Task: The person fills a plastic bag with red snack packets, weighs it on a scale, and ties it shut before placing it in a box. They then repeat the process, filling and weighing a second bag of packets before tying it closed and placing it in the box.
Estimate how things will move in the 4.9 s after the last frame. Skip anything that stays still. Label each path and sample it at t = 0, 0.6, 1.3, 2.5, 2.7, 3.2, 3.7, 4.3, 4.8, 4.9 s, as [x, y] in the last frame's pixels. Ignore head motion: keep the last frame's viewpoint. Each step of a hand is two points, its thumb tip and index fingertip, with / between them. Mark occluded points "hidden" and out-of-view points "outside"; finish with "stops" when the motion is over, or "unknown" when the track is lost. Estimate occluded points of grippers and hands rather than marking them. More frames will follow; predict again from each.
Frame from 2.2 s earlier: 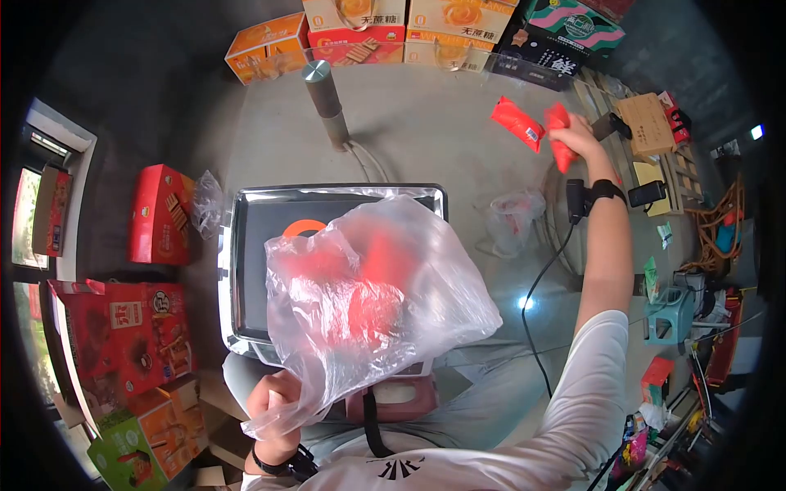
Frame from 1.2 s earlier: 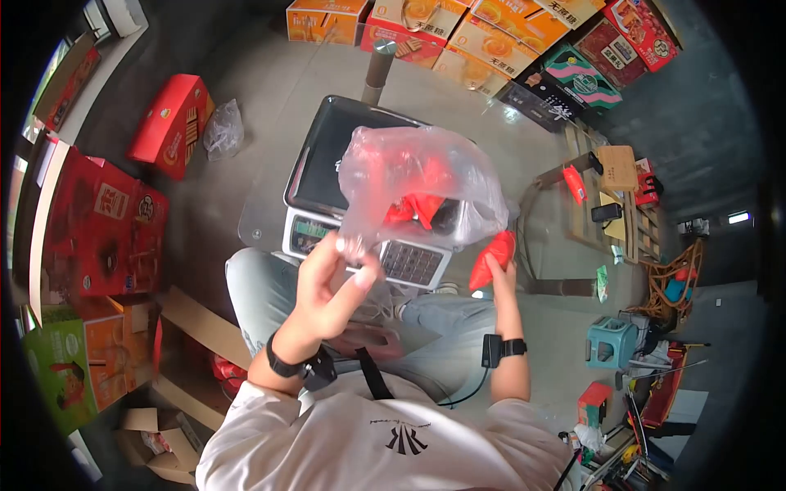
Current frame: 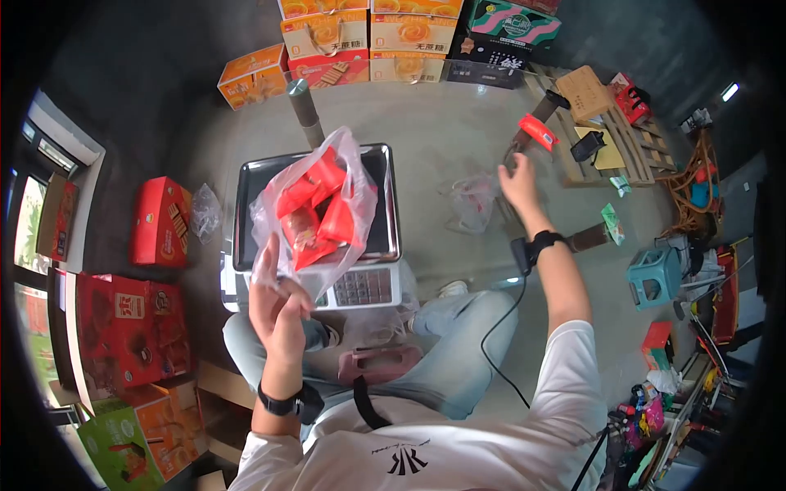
translucent plastic bag: [314, 215] [358, 181] [328, 215] [264, 233] [282, 235] [242, 236] [236, 250] [261, 216] [281, 224] [293, 241]
red snack packet: [538, 131] [532, 127] [464, 232] hidden hidden hidden hidden hidden hidden hidden
left hand: [296, 298]/[269, 246] [356, 261]/[343, 232] [328, 309]/[328, 281] [262, 293]/[224, 234] [229, 256]/[199, 197] [196, 160]/[204, 156] [199, 220]/[197, 213] [194, 128]/[195, 127] [210, 166]/[222, 165] [244, 198]/[255, 204]
right hand: [503, 167]/[516, 157] [538, 141]/[547, 130] [467, 249]/[486, 229] [292, 274]/[286, 242] [335, 217]/[347, 195] [346, 125]/[360, 129] [266, 248]/[275, 238] [332, 119]/[332, 114] [322, 156]/[317, 146] [315, 190]/[309, 182]

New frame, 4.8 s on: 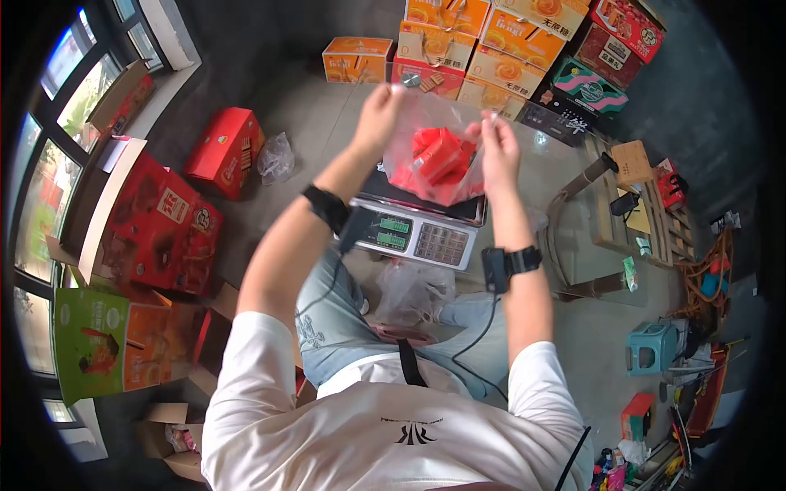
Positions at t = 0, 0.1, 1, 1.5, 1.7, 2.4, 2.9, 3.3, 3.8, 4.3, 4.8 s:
translucent plastic bag: [436, 153] [438, 169] [437, 172] [437, 173] [438, 171] [438, 170] [437, 171] [438, 174] [440, 173] [441, 170] [436, 168]
left hand: [402, 91]/[408, 96] [422, 123]/[424, 132] [445, 198]/[446, 185] [440, 203]/[435, 202] [445, 202]/[439, 199] [428, 182]/[431, 189] [439, 197]/[435, 194] [446, 202]/[442, 197] [445, 192]/[441, 187] [438, 164]/[433, 169] [389, 141]/[388, 151]
right hand: [488, 121]/[481, 115] [471, 140]/[463, 136] [451, 199]/[450, 192] [449, 209]/[451, 206] [455, 200]/[458, 199] [453, 194]/[454, 185] [454, 188]/[458, 182] [446, 205]/[446, 200] [450, 224]/[446, 216] [447, 200]/[449, 194] [489, 181]/[487, 188]

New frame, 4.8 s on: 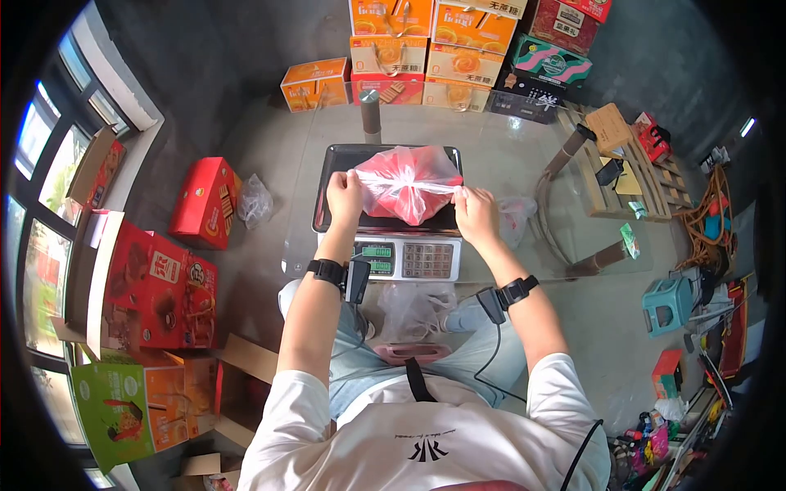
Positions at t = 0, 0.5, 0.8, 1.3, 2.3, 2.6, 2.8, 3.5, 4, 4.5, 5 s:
translucent plastic bag: [407, 184] [408, 171] [404, 169] [404, 170] [413, 167] [407, 170] [405, 171] [389, 199] [339, 226] [247, 395] [305, 409]
left hand: [351, 169]/[353, 179] [355, 152]/[360, 158] [347, 149]/[351, 150] [260, 266]/[275, 273] [401, 170]/[387, 162] [404, 182]/[389, 171] [404, 191]/[397, 185] [337, 206]/[328, 206] [306, 231]/[303, 222] [203, 420]/[210, 416] [283, 435]/[292, 433]
right hand: [458, 189]/[459, 196] [457, 160]/[449, 173] [465, 173]/[455, 177] [558, 258]/[553, 261] [546, 257]/[544, 263] [543, 257]/[541, 264] [507, 227]/[508, 226] [440, 202]/[447, 200] [364, 232]/[373, 237] [243, 376]/[250, 379] [274, 411]/[282, 414]

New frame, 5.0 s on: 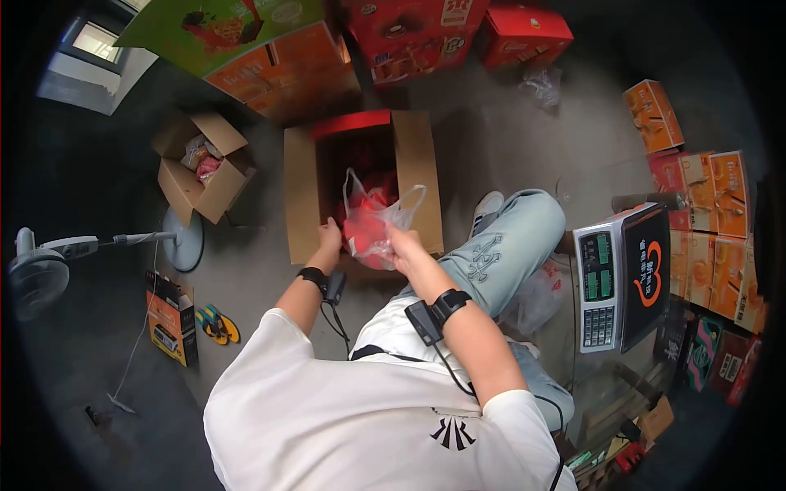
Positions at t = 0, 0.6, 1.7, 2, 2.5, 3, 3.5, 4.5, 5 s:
translucent plastic bag: [372, 228] [379, 209] [346, 214] [341, 215] [512, 225] [598, 326] [595, 376] [603, 356] [608, 359]
left hand: [331, 219]/[337, 226] [373, 233]/[370, 231] [316, 212]/[304, 216] [317, 199]/[307, 205] [530, 289]/[527, 279] [612, 305]/[610, 301] [585, 315]/[581, 312] [581, 300]/[583, 307] [573, 265]/[570, 260]
right hand: [386, 220]/[383, 228] [423, 219]/[420, 221] [449, 218]/[441, 218] [448, 220]/[439, 219] [546, 219]/[503, 225] [615, 343]/[611, 317] [593, 378]/[595, 385] [585, 356]/[590, 353] [585, 357]/[601, 357]

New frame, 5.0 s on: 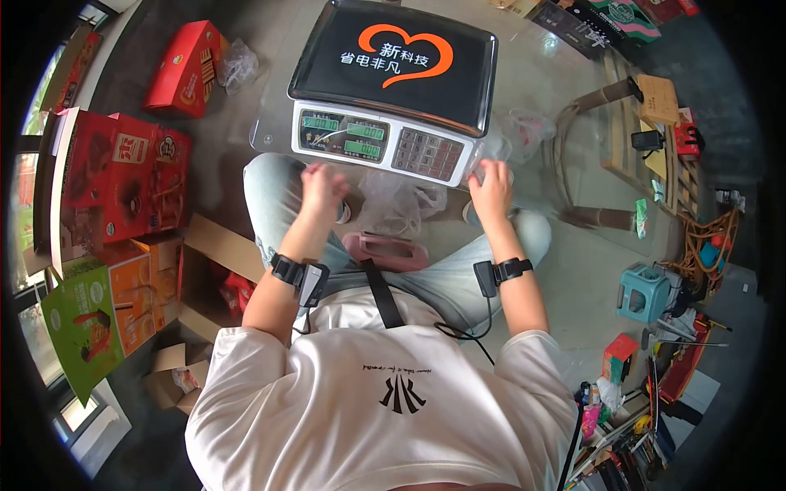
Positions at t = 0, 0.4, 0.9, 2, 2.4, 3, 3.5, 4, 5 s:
left hand: [327, 165]/[325, 164] [299, 145]/[292, 132] [297, 148]/[292, 133] [303, 155]/[303, 140] [300, 155]/[302, 141] [298, 158]/[300, 145] [298, 156]/[304, 147] [237, 222]/[239, 219] [270, 299]/[267, 296]
right hand: [474, 179]/[488, 158] [471, 175]/[465, 166] [471, 171]/[488, 154] [438, 151]/[475, 139] [439, 153]/[477, 139] [452, 150]/[476, 141] [444, 149]/[475, 139] [485, 152]/[485, 148] [481, 152]/[488, 151]

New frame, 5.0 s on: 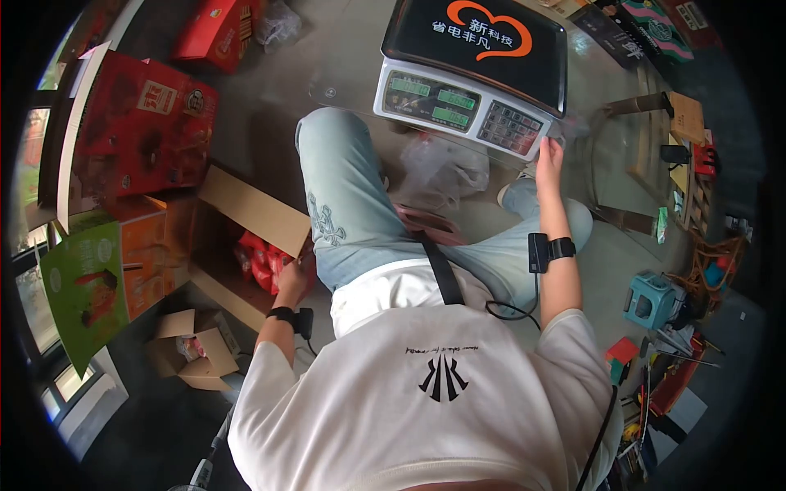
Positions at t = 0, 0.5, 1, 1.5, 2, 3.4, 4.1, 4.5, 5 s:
open red cardboard box: [249, 249] [273, 255] [326, 282] [310, 298] [544, 325] [653, 220] [647, 191] [650, 170] [656, 145]
left hand: [303, 266]/[299, 262] [229, 258]/[225, 247] [232, 264]/[229, 254] [218, 306]/[207, 285] [293, 371]/[279, 337] [688, 327]/[695, 318] [681, 247]/[675, 227] [671, 182]/[669, 180] [638, 136]/[656, 148]
right hand: [544, 138]/[546, 138] [549, 152]/[552, 149] [329, 272]/[325, 226] [293, 318]/[277, 253] [303, 311]/[302, 202] [626, 327]/[654, 317] [692, 292]/[713, 258] [718, 245]/[727, 217] [736, 207]/[742, 187]

